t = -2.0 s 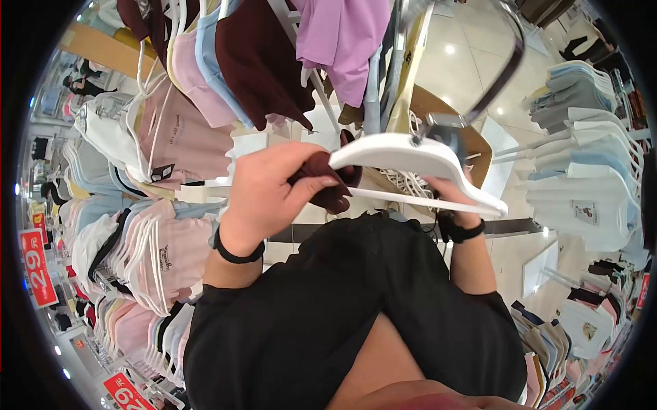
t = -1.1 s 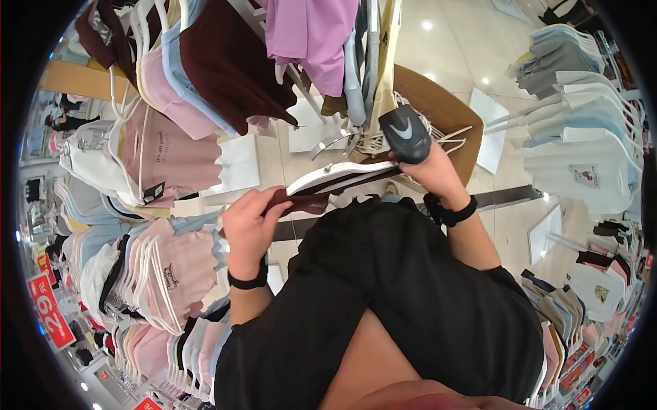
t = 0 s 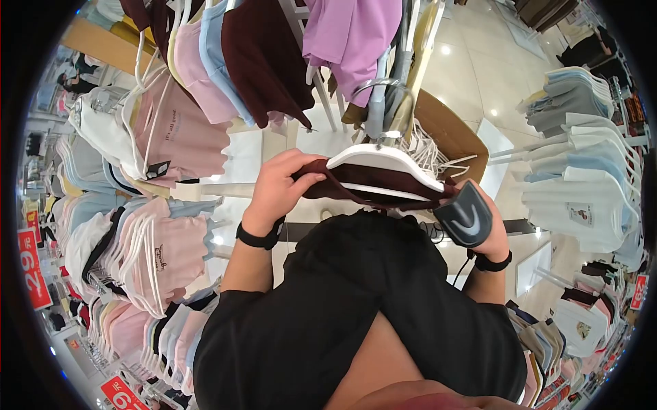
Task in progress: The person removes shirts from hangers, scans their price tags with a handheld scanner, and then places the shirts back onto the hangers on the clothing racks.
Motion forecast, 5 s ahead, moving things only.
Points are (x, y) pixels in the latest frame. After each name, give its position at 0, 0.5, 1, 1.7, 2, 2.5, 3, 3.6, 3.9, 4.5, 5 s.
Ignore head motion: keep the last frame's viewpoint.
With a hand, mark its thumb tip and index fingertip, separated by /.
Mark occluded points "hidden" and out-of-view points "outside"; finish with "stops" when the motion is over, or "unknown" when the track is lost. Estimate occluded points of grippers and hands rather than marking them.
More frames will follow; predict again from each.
maroon top: (370, 187) (408, 206) (465, 203) (448, 85) (441, 89) (445, 83) stops
white plastic hanger: (380, 157) (403, 180) (490, 149) (473, 25) (464, 25) (458, 24) stops
black handheld barcode scanner: (465, 215) (495, 246) (537, 223) (497, 85) (483, 98) (470, 185) (472, 209) (506, 208) (513, 208) (513, 208) (490, 210)
lilac shirt: (351, 41) (351, 41) (351, 41) (351, 41) (351, 41) (351, 41) (356, 8) outside outside outside (380, 124)
left hand: (319, 177)/(320, 162) (352, 179)/(356, 172) (338, 202)/(331, 185) (301, 246)/(296, 247) (300, 253)/(295, 252) (302, 151)/(299, 146) outside outside outside unknown
right hand: (449, 229)/(450, 199) (475, 265)/(476, 224) (516, 248)/(523, 217) (472, 99)/(479, 82) (458, 113)/(468, 94) (450, 200)/(455, 188) (462, 223)/(465, 210) (496, 223)/(497, 214) (502, 221)/(504, 213) (501, 222)/(503, 212) (484, 230)/(461, 187)

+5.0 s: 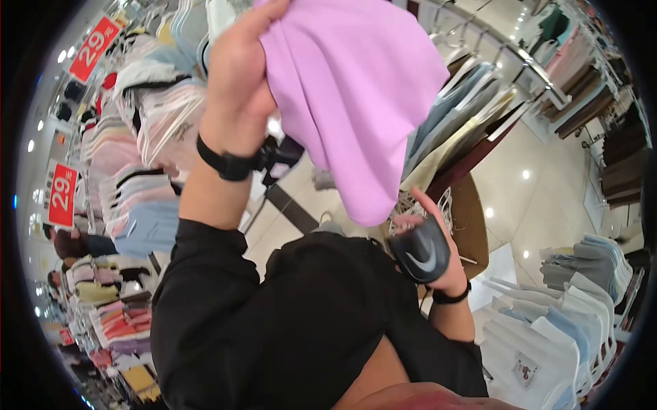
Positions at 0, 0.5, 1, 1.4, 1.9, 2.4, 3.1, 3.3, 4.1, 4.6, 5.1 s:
black handheld barcode scanner: (421, 250) (350, 157) (240, 137) (263, 117) (298, 89) (335, 100) (362, 92) (351, 98) (292, 127) (290, 101) (311, 113)
lilac shirt: (351, 92) (297, 177) (280, 171) (264, 149) (283, 147) (283, 136) (275, 119) (275, 121) (275, 143) (315, 129) (312, 142)
left hand: (273, 7)/(303, 0) (246, 140)/(258, 137) (251, 185)/(255, 164) (224, 136)/(226, 134) (230, 147)/(231, 147) (225, 117)/(228, 120) (213, 93)/(214, 95) (217, 91)/(223, 89) (251, 90)/(267, 80) (282, 164)/(287, 157) (250, 142)/(256, 139)
right hand: (403, 262)/(409, 213) (323, 197)/(332, 156) (229, 166)/(236, 137) (248, 145)/(261, 123) (283, 115)/(293, 94) (316, 124)/(329, 104) (344, 111)/(354, 97) (336, 118)/(345, 105) (275, 158)/(282, 127) (275, 127)/(289, 94) (288, 141)/(309, 114)

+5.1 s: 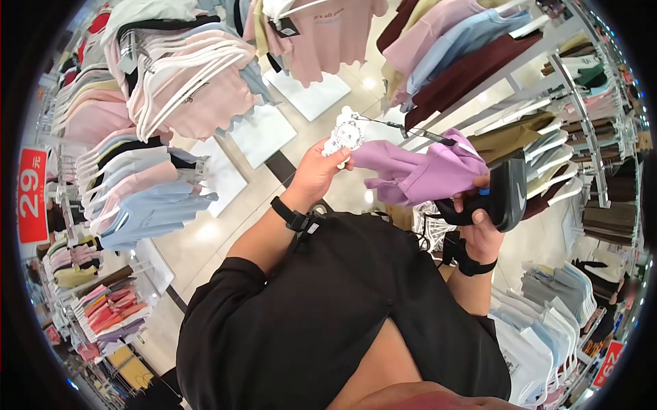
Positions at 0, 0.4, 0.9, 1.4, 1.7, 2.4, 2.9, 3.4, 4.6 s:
black handheld barcode scanner: (503, 195) (477, 185) (468, 181) (455, 170) (420, 215) (404, 214) (420, 203) (377, 197) (250, 206)
lilac shirt: (426, 172) (411, 181) (408, 182) (385, 184) (377, 187) (366, 189) (360, 189) (323, 199) (210, 214)
left hand: (348, 150)/(351, 145) (339, 144)/(361, 148) (368, 156)/(389, 154) (365, 146)/(382, 149) (368, 164)/(378, 166) (367, 172)/(375, 162) (356, 167)/(366, 156) (323, 178)/(333, 169) (188, 261)/(198, 222)
right hand: (475, 217)/(481, 176) (444, 211)/(455, 169) (437, 212)/(444, 166) (431, 190)/(437, 172) (399, 247)/(409, 222) (385, 250)/(393, 226) (393, 234)/(400, 210) (354, 231)/(362, 203) (239, 254)/(221, 211)

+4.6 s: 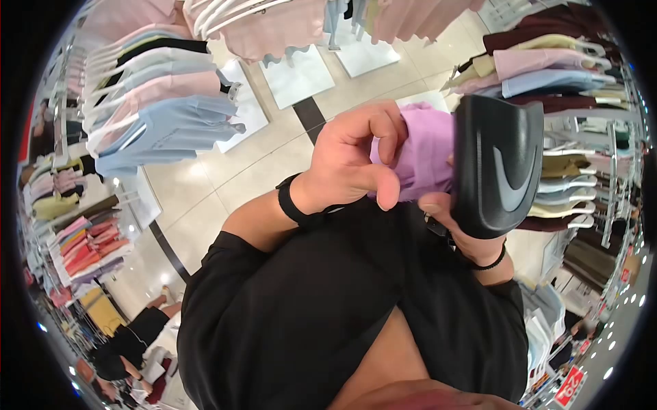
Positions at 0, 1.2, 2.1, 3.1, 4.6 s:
black handheld barcode scanner: (496, 164) (482, 183) (534, 167) (532, 177) (556, 207)
lilac shirt: (421, 152) (426, 159) (434, 179) (431, 183) (497, 224)
left hand: (387, 214)/(383, 156) (437, 221)/(419, 161) (446, 178)/(451, 165) (453, 189)/(452, 177) (516, 225)/(510, 219)
right hand: (412, 209)/(442, 153) (415, 218)/(435, 182) (522, 212)/(494, 165) (524, 223)/(499, 187) (554, 249)/(533, 217)

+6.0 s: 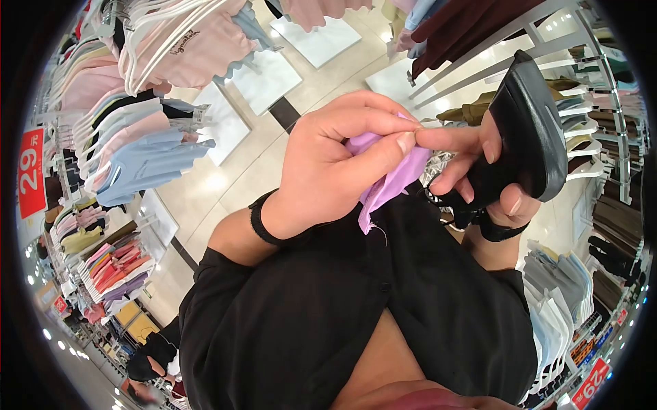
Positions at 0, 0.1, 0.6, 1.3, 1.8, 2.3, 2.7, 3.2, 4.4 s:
black handheld barcode scanner: (526, 131) (519, 127) (499, 120) (527, 111) (528, 106) (399, 144) (481, 89) (468, 79) (436, 20)
lilac shirt: (390, 172) (380, 169) (344, 143) (345, 130) (355, 131) (366, 99) (390, 106) (355, 94) (364, 88)
left hand: (397, 143)/(411, 134) (388, 138)/(403, 130) (344, 96)/(368, 101) (332, 82)/(352, 88) (349, 99)/(357, 94) (351, 57)/(371, 60) (326, 120)/(360, 130) (324, 93)/(341, 90) (324, 126)/(337, 111)
right hand: (515, 204)/(489, 147) (507, 204)/(483, 145) (481, 197)/(467, 143) (538, 181)/(500, 134) (545, 178)/(500, 126) (369, 197)/(382, 107) (448, 130)/(458, 64) (427, 108)/(437, 73) (395, 138)/(387, 15)

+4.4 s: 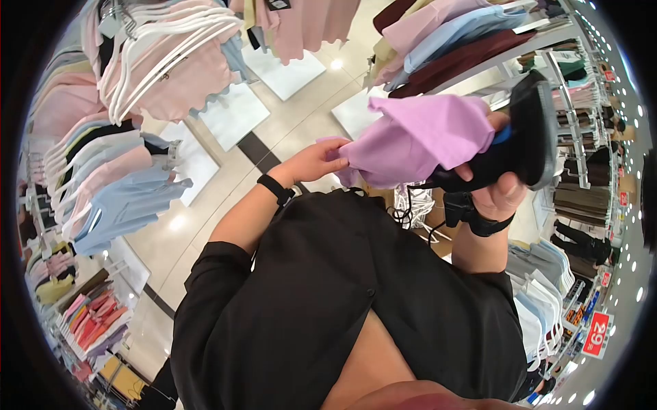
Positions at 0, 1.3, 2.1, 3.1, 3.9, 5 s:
black handheld barcode scanner: (526, 133) (581, 180) (587, 179) (511, 156) (451, 143) (485, 102)
lilac shirt: (416, 138) (343, 183) (356, 170) (385, 171) (389, 140) (332, 148)
left hand: (348, 165)/(355, 150) (314, 164)/(306, 166) (335, 164)/(323, 167) (370, 149)/(369, 142) (323, 114)/(316, 107) (307, 138)/(314, 130)
right hand: (512, 192)/(482, 106) (567, 206)/(572, 180) (569, 183)/(574, 155) (480, 185)/(485, 144) (443, 178)/(442, 146) (470, 103)/(481, 99)

